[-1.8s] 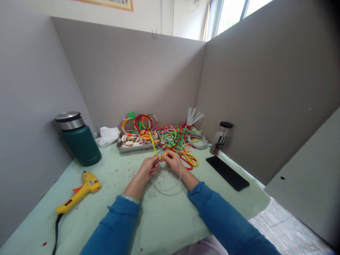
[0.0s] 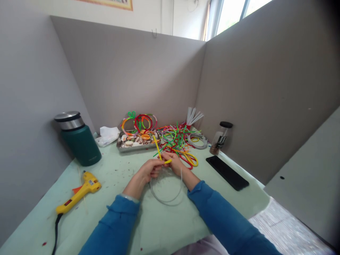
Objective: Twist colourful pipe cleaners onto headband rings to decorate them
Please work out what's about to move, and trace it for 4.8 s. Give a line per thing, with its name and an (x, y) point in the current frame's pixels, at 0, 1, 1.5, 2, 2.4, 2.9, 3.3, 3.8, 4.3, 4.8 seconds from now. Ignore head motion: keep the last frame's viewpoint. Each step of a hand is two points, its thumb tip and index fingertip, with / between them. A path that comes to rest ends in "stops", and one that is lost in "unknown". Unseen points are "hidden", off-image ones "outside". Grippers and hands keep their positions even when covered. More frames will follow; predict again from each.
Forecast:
thin white headband ring: (166, 182) (165, 173) (165, 171) stops
yellow pipe cleaner: (160, 154) (169, 152) (169, 153) (169, 155) (168, 155) (168, 155) (168, 156) (164, 148) (161, 148) (158, 149)
left hand: (165, 162)/(163, 165) (159, 155)/(157, 158) (159, 154)/(155, 157) (159, 154)/(155, 157) (158, 153)/(153, 159) (160, 155)/(156, 159) (161, 155)/(159, 159) (163, 159)/(162, 164) stops
right hand: (163, 154)/(160, 159) (164, 153)/(168, 160) (162, 155)/(163, 157) (160, 158)/(160, 159) (159, 160)/(159, 158) (160, 158)/(159, 159) (159, 158)/(158, 160) (161, 155)/(161, 158) (161, 156)/(160, 156) (162, 154)/(164, 157)

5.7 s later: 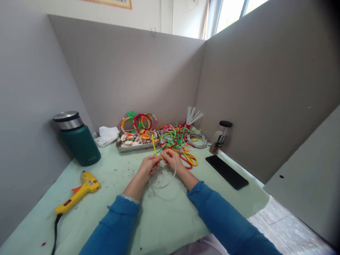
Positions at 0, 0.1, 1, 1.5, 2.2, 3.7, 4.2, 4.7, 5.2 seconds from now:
thin white headband ring: (162, 171) (162, 171) (164, 185) (163, 180) (165, 173) (164, 163) (163, 168) (165, 169) (163, 168)
yellow pipe cleaner: (155, 148) (155, 149) (165, 156) stops
left hand: (162, 157)/(159, 161) (162, 157)/(159, 161) (167, 165)/(162, 167) (163, 161)/(161, 164) (158, 156)/(156, 156) stops

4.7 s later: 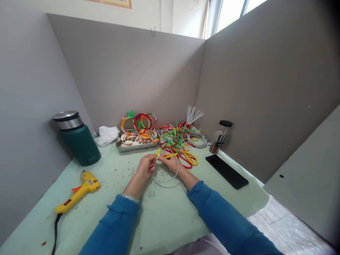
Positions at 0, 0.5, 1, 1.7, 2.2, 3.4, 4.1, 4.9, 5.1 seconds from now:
yellow pipe cleaner: (167, 156) (167, 156) (166, 154) (167, 154) (167, 154) (154, 152) (157, 156) stops
left hand: (158, 155)/(154, 157) (158, 155)/(155, 157) (159, 155)/(155, 158) (161, 156)/(159, 161) (159, 158)/(160, 162) (157, 160)/(160, 163) (160, 160)/(163, 160) stops
right hand: (159, 158)/(160, 161) (159, 158)/(159, 158) (159, 158)/(158, 158) (160, 156)/(161, 161) (160, 157)/(160, 160) (158, 159)/(157, 155) (161, 153)/(163, 157) stops

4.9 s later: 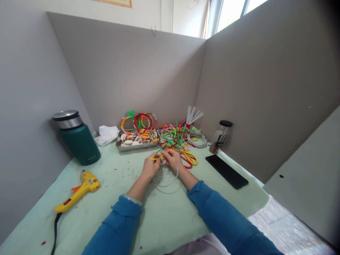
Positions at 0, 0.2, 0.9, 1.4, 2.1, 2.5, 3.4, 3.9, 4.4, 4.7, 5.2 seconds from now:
yellow pipe cleaner: (157, 159) (156, 158) (154, 152) (153, 152) (154, 152) (153, 151) (161, 155) (157, 151) (162, 155) (162, 158) (163, 168)

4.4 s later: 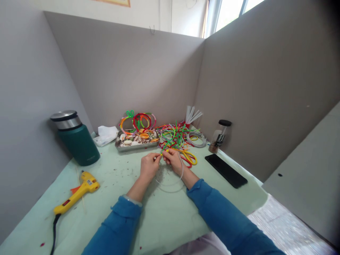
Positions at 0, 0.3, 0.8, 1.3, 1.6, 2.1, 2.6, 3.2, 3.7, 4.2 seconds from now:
thin white headband ring: (168, 170) (168, 169) (166, 169) (166, 168) (166, 168) (164, 165) (165, 168) (166, 170) (169, 169) (169, 170)
yellow pipe cleaner: (161, 154) (162, 158) (162, 168) (162, 168) (164, 168) (164, 169) (163, 168) (161, 169) (163, 166) (165, 165)
left hand: (160, 156)/(161, 156) (161, 156)/(161, 158) (163, 156)/(160, 162) (162, 156)/(160, 161) (162, 156)/(160, 161) (162, 156)/(159, 162) (162, 155)/(160, 162) (162, 156)/(158, 163) (163, 160)/(162, 160) (160, 159)/(160, 159)

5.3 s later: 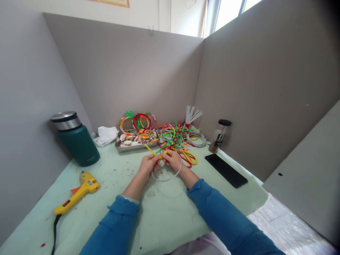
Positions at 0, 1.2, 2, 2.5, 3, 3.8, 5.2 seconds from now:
yellow pipe cleaner: (153, 152) (154, 150) (160, 155) (160, 155) (160, 156) (158, 163) (163, 165)

